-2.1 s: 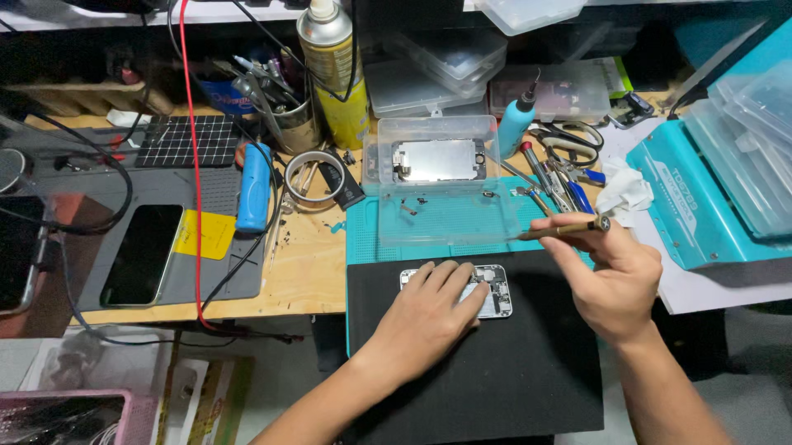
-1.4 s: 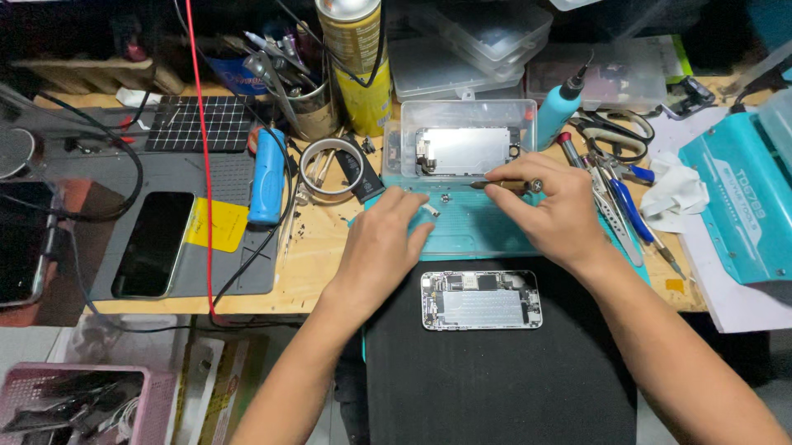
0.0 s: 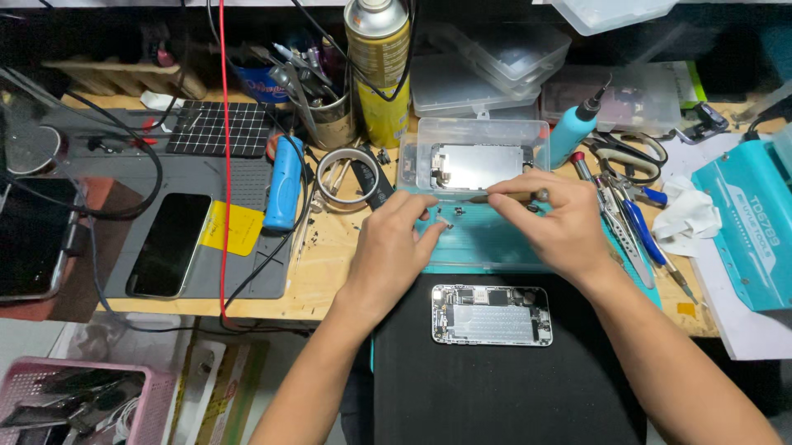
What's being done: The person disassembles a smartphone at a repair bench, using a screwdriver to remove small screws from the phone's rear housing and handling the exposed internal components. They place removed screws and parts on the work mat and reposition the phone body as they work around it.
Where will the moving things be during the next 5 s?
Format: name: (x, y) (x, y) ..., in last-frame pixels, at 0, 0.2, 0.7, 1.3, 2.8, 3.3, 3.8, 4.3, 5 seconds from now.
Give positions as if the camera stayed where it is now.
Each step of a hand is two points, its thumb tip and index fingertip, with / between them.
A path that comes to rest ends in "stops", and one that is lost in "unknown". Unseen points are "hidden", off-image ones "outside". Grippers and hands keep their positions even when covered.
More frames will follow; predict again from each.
bronze precision screwdriver: (515, 197) (553, 207) (596, 222) (586, 224) (554, 227) (546, 226) (551, 221) (564, 217) (562, 218)
left hand: (444, 225)/(436, 201) (467, 236)/(461, 210) (510, 241)/(505, 228) (501, 236)/(500, 229) (451, 219)/(450, 218) (450, 217)/(447, 215) (446, 216)/(443, 212) (446, 214)/(444, 198) (451, 208)/(447, 207)
right hand: (498, 200)/(494, 191) (542, 209)/(532, 201) (595, 224)/(583, 214) (580, 226)/(570, 216) (539, 228)/(533, 217) (534, 230)/(528, 217) (538, 224)/(532, 211) (550, 217)/(544, 204) (551, 219)/(547, 205)

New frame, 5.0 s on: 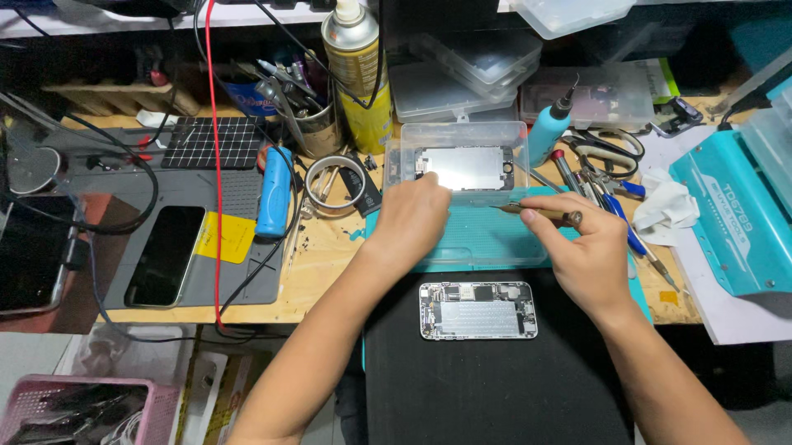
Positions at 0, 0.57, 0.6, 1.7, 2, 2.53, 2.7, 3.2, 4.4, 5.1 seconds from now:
bronze precision screwdriver: (540, 213) (519, 200) (518, 200) (557, 196) (553, 195) (553, 196) (553, 195) (555, 188) (532, 219) (557, 208)
left hand: (438, 209)/(434, 209) (463, 226)/(455, 223) (464, 226)/(455, 223) (492, 232)/(488, 210) (492, 229)/(489, 214) (491, 224)/(484, 216) (487, 223)/(484, 215) (465, 201)/(460, 196) (463, 214)/(461, 208) (471, 220)/(468, 210)
right hand: (529, 214)/(526, 201) (505, 205)/(505, 191) (503, 204)/(503, 191) (576, 179)/(550, 196) (575, 178)/(546, 196) (572, 178)/(542, 198) (572, 179)/(541, 196) (555, 188)/(542, 178) (525, 224)/(569, 191) (550, 211)/(596, 175)

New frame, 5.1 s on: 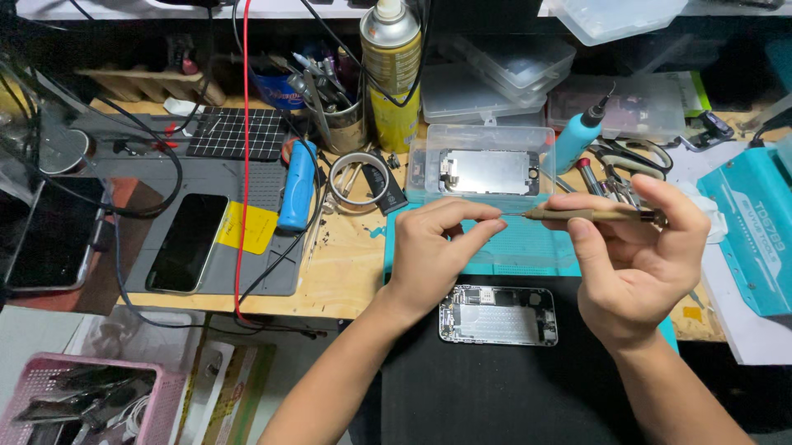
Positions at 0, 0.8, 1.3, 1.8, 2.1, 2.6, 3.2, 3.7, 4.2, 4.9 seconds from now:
bronze precision screwdriver: (592, 215) (599, 219) (589, 223) (594, 222) (593, 223) (595, 223) (602, 221) (511, 293) (471, 318) hidden
left hand: (499, 223)/(496, 213) (501, 225)/(502, 217) (501, 226)/(502, 217) (501, 225)/(502, 219) (502, 226)/(500, 220) (502, 226)/(498, 222) (499, 225)/(491, 222) (443, 276)/(437, 273) (438, 316)/(434, 312) (436, 310)/(432, 303)
right hand: (583, 218)/(637, 184) (587, 223)/(647, 188) (580, 228)/(640, 187) (584, 226)/(643, 183) (582, 227)/(643, 184) (583, 227)/(638, 193) (592, 223)/(651, 189) (508, 305)/(518, 260) (473, 326)/(468, 288) (456, 333)/(431, 299)

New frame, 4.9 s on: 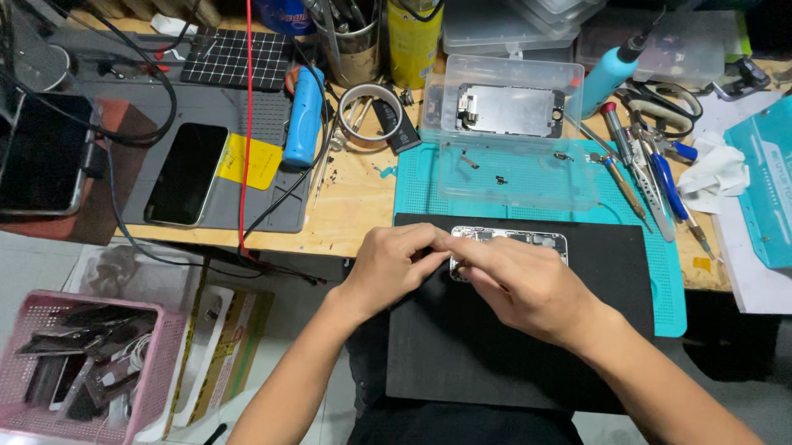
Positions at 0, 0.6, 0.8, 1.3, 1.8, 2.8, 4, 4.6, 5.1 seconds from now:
bronze precision screwdriver: hidden hidden hidden hidden (541, 214) (599, 169) (581, 166) (581, 164) (607, 154)
left hand: (447, 252)/(444, 244) (444, 249)/(441, 244) (441, 249)/(438, 245) (440, 250)/(439, 245) (466, 241)/(460, 237) (523, 170)/(521, 165) (512, 160)/(509, 156) (509, 159)/(504, 153) (517, 161)/(509, 154)
right hand: (469, 273)/(447, 235) (461, 272)/(436, 234) (466, 279)/(435, 243) (463, 279)/(432, 242) (529, 223)/(545, 172) (579, 172)/(588, 150) (561, 169)/(569, 149) (559, 170)/(569, 148) (587, 164)/(603, 141)

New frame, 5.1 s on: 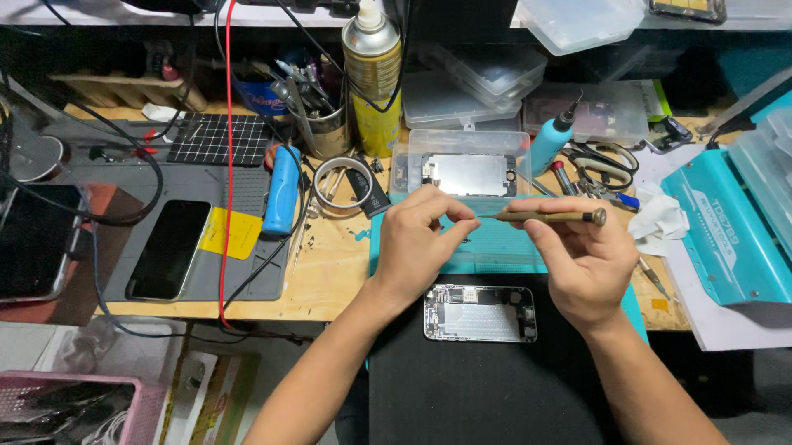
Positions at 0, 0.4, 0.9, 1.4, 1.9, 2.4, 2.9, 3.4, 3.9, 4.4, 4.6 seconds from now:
bronze precision screwdriver: (549, 216) (542, 222) (542, 223) (544, 224) (553, 221) (495, 286) (528, 262) (560, 220) (541, 202) (502, 177) (510, 179)
left hand: (475, 224)/(468, 218) (477, 224)/(469, 219) (477, 224)/(471, 221) (478, 225)/(469, 222) (474, 225)/(459, 224) (422, 271)/(411, 268) (433, 266)/(427, 264) (455, 217)/(449, 213) (461, 250)/(455, 239) stops
right hand: (534, 225)/(544, 205) (528, 229)/(539, 209) (526, 231)/(534, 212) (527, 231)/(538, 211) (536, 228)/(549, 209) (485, 298)/(498, 271) (513, 274)/(542, 228) (549, 227)/(564, 207) (528, 208)/(537, 199) (491, 184)/(495, 175) (502, 186)/(505, 174)

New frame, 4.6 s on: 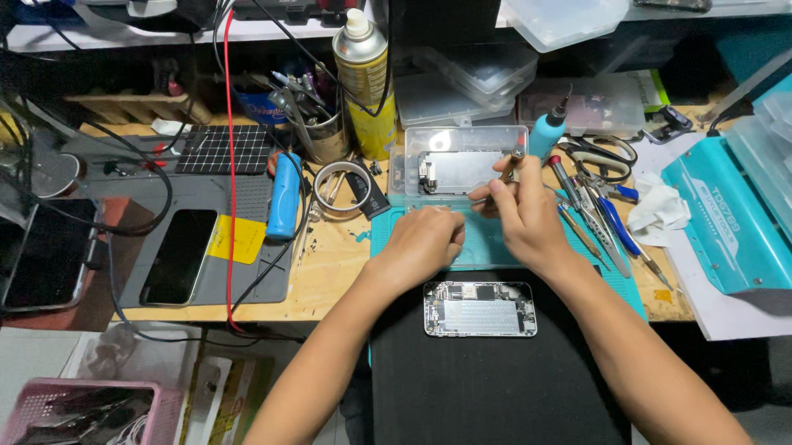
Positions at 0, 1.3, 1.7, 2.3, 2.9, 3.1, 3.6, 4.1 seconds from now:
bronze precision screwdriver: (505, 176) (542, 218) (541, 219) (535, 227) (520, 242) (517, 244) (530, 242) (531, 242)
small black phone component: hidden (505, 234) (498, 241) (497, 242) (496, 238) (491, 240) (491, 246) (491, 247)
left hand: (455, 244)/(452, 241) (495, 243)/(498, 219) (489, 254)/(489, 234) (491, 252)/(490, 228) (488, 241)/(488, 235) (485, 245)/(486, 237) (480, 260)/(486, 235) (480, 256)/(486, 237)
right hand: (497, 182)/(500, 171) (518, 234)/(509, 234) (525, 228)/(508, 238) (509, 242)/(508, 244) (502, 246)/(510, 240) (499, 249)/(505, 241) (499, 255)/(505, 247) (498, 260)/(509, 249)

